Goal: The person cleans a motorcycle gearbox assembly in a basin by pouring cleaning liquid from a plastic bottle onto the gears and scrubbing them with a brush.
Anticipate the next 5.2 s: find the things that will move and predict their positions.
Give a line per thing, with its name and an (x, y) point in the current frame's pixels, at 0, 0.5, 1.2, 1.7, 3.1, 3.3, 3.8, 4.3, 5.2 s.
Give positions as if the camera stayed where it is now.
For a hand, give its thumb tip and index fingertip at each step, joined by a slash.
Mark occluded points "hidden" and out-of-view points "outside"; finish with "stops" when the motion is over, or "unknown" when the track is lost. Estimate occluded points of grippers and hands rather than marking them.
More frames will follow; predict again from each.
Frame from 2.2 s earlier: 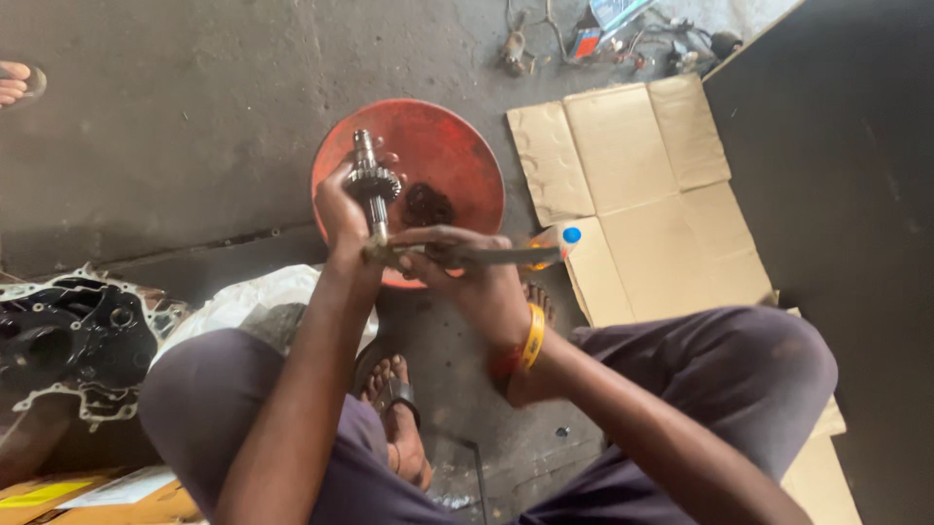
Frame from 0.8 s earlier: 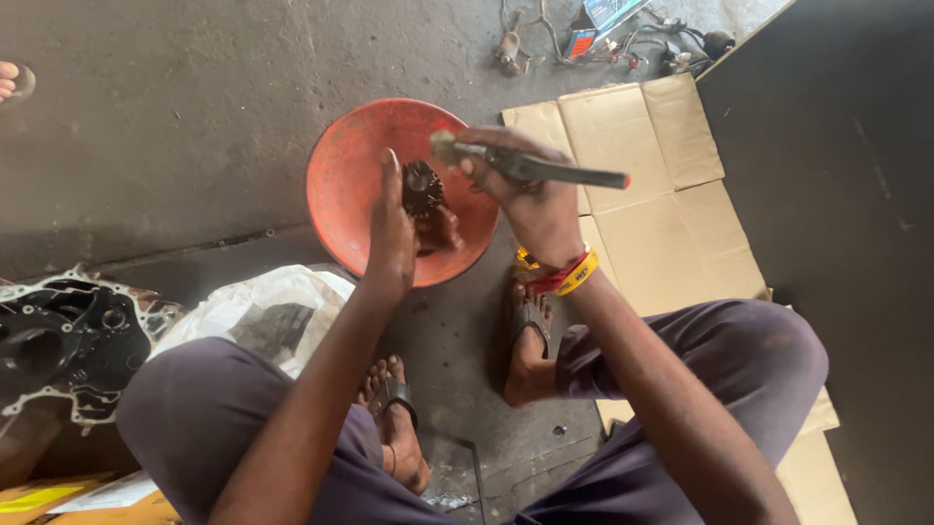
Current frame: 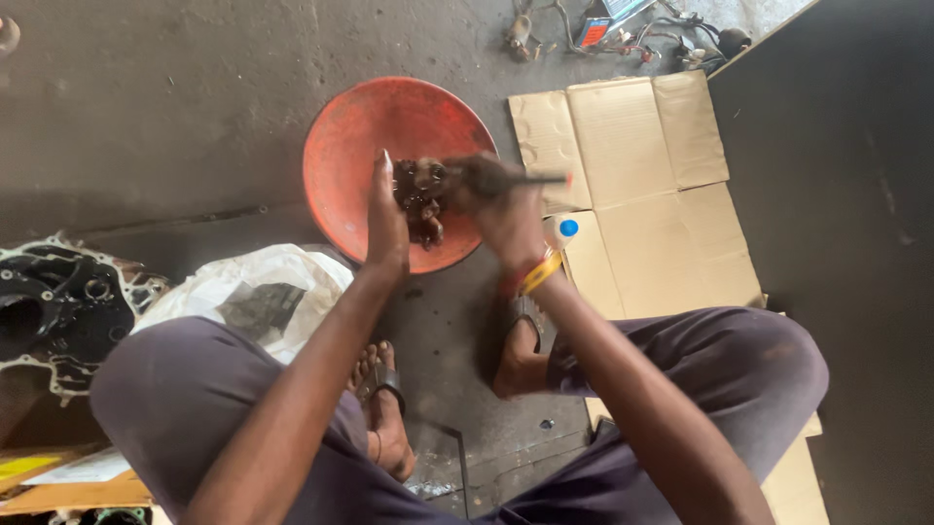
metal gear shaft: (417, 185) (437, 209) (415, 165) (408, 166) (387, 145) (391, 149) (410, 158) (412, 190) (425, 181)
dark brush with orange tip: (496, 178) (499, 149) (486, 211) (476, 225) (460, 307) (453, 324) stops
plastic bottle with blue cap: (556, 235) (556, 235) (556, 235) (556, 235) (556, 235) (556, 235) (538, 188) hidden (420, 113)
left hand: (374, 155)/(431, 190) (414, 172)/(450, 198) (382, 149)/(415, 148) (370, 146)/(400, 153) (390, 130)/(375, 121) (404, 137)/(384, 122) (415, 150)/(354, 68) (394, 128)/(414, 143) (418, 138)/(441, 139)
right hand: (456, 183)/(448, 160) (462, 181)/(453, 159) (437, 192)/(441, 174) (429, 201)/(431, 185) (433, 309)/(441, 293) (486, 308)/(499, 283) (510, 207)/(541, 186) (498, 181)/(468, 91) (547, 163)/(490, 84)

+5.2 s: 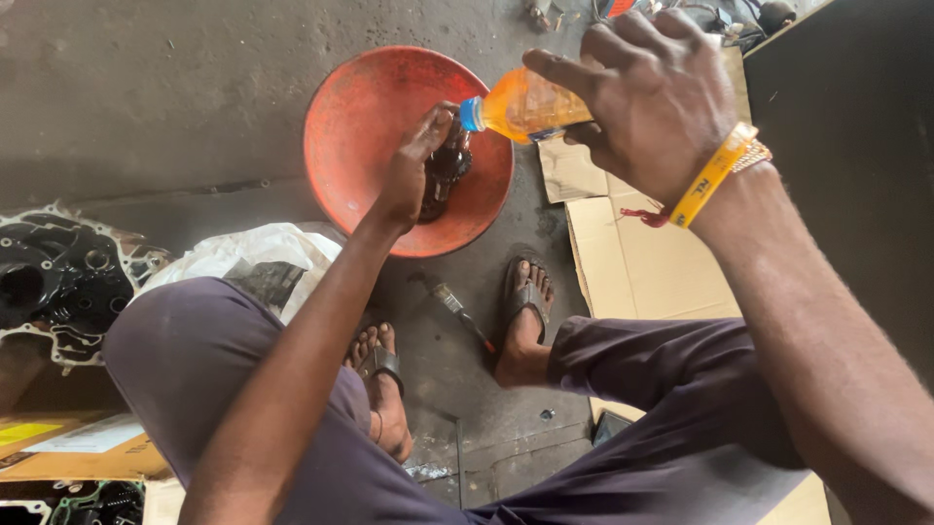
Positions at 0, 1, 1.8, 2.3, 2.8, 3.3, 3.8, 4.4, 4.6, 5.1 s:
metal gear shaft: (448, 157) (445, 161) (460, 168) (460, 170) (432, 172) (442, 165) (451, 155) (452, 142) (454, 142) (454, 135)
plastic bottle with blue cap: (543, 106) (533, 100) (565, 82) (577, 88) (578, 75) (572, 67) (582, 53) (582, 83) (570, 86) (557, 85)
left hand: (442, 111)/(466, 113) (404, 86)/(439, 136) (468, 140)/(466, 113) (465, 139)/(470, 120) (415, 120)/(435, 138) (422, 103)/(453, 118) (432, 104)/(459, 98) (423, 88)/(461, 88) (401, 83)/(464, 84) (429, 82)/(462, 80)
right hand: (584, 144)/(529, 54) (567, 140)/(509, 45) (567, 143)/(527, 43) (576, 151)/(534, 50) (566, 139)/(535, 40) (563, 120)/(532, 26) (577, 120)/(544, 16) (604, 140)/(551, 45) (586, 139)/(543, 44) (586, 137)/(543, 40)

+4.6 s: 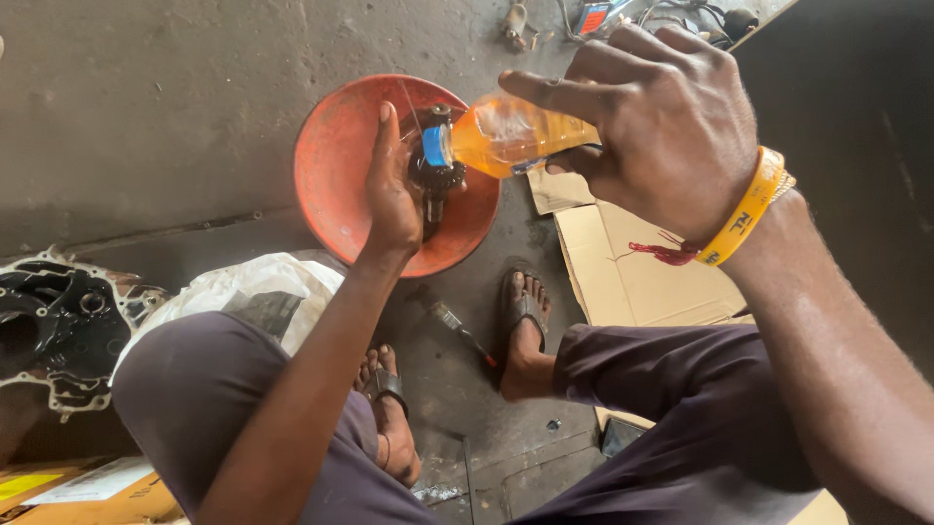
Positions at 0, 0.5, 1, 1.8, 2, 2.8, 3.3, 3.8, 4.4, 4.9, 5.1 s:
metal gear shaft: (435, 169) (435, 162) (427, 174) (427, 162) (429, 160) (414, 147) (413, 152) (435, 159) (447, 165) (462, 168) (457, 157)
plastic bottle with blue cap: (525, 133) (524, 128) (507, 154) (527, 146) (528, 138) (527, 178) (529, 154) (528, 126) (545, 123) stops
left hand: (379, 116)/(441, 113) (406, 113)/(439, 109) (383, 123)/(420, 142) (399, 113)/(414, 106) (405, 114)/(418, 107) (386, 101)/(402, 93) (384, 102)/(404, 87) (391, 121)/(420, 112) (405, 122)/(428, 107) (463, 141)/(469, 129) (419, 119)/(470, 151)
right hand: (558, 165)/(509, 80) (558, 163)/(509, 75) (539, 208)/(490, 98) (549, 187)/(514, 93) (543, 185)/(516, 85) (564, 209)/(509, 132) (546, 199)/(516, 100) (546, 168)/(524, 71) (558, 162)/(536, 68) (546, 175)/(535, 70) (556, 174)/(542, 65)

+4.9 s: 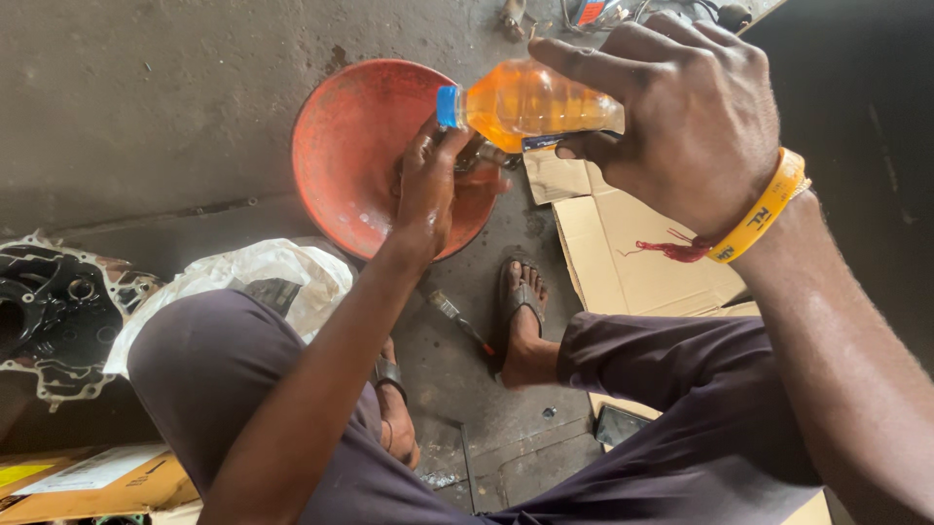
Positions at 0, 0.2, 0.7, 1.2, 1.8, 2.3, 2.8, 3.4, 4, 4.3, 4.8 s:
metal gear shaft: (460, 153) (455, 142) (458, 131) (441, 120) (458, 126) (438, 131) (431, 119) (454, 141) (449, 141) (434, 134) (423, 127)
plastic bottle with blue cap: (546, 106) (549, 104) (575, 78) (600, 78) (590, 78) (596, 82) (574, 77) (554, 87) (559, 99) (571, 118) (580, 119)
left hand: (461, 125)/(467, 113) (416, 101)/(468, 135) (424, 94)/(475, 130) (479, 122)/(467, 127) (469, 151)/(426, 93) (416, 94)/(440, 118) (390, 89)/(459, 109) (415, 99)/(479, 132) (421, 103)/(461, 118) (408, 99)/(447, 104) (390, 96)/(435, 96)
right hand: (550, 157)/(542, 45) (560, 156)/(550, 40) (569, 144)/(577, 17) (578, 120)/(591, 29) (572, 117)/(584, 21) (582, 122)/(592, 28) (583, 141)/(590, 28) (578, 122)/(547, 40) (580, 134)/(559, 49) (599, 158)/(562, 66) (610, 160)/(571, 68)

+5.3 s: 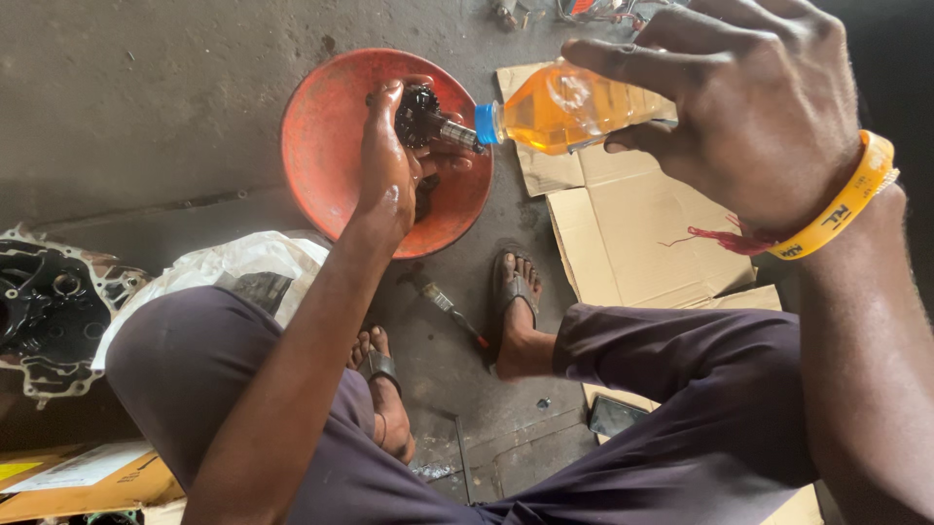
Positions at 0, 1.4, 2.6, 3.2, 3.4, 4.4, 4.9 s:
metal gear shaft: (420, 117) (445, 127) (457, 149) (453, 148) (447, 151) (452, 151) (440, 130)
plastic bottle with blue cap: (581, 106) (573, 63) (576, 94) (544, 108) (548, 115) (525, 131) (518, 155)
left hand: (385, 88)/(424, 83) (480, 126)/(472, 103) (397, 94)/(464, 101) (398, 86)/(455, 93) (393, 83)/(453, 100) (405, 94)/(425, 104) (430, 114)/(437, 99)
right hand: (608, 147)/(575, 54) (589, 115)/outside (596, 129)/(567, 30) (580, 144)/(534, 58) (575, 144)/(532, 60) (570, 160)/(507, 71) (576, 172)/(503, 106)

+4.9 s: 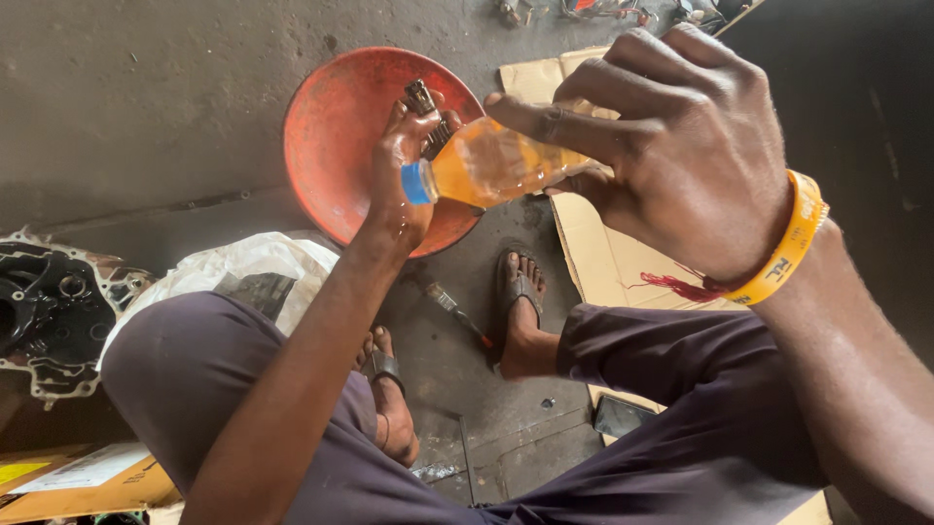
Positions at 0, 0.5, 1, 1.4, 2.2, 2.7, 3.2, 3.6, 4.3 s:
metal gear shaft: (438, 131) (451, 150) (441, 164) (435, 166) (444, 150) (428, 161) (423, 168) (411, 163) (412, 146)
plastic bottle with blue cap: (514, 157) (548, 110) (547, 130) (540, 112) (582, 89) (559, 119) (561, 145) (562, 149) (606, 64)
left hand: (428, 115)/(434, 100) (434, 107)/(444, 89) (412, 121)/(434, 117) (428, 125)/(433, 103) (479, 155)/(466, 122) (384, 110)/(416, 97) (390, 139)/(409, 138) (375, 134)/(401, 137) (398, 118)/(402, 108)
right hand: (573, 174)/(498, 109) (575, 147)/(549, 59) (586, 155)/(541, 80) (561, 148)/(549, 58) (608, 126)/(590, 29) (589, 155)/(561, 54) (598, 178)/(550, 91) (598, 172)/(552, 95) (596, 134)/(645, 59)

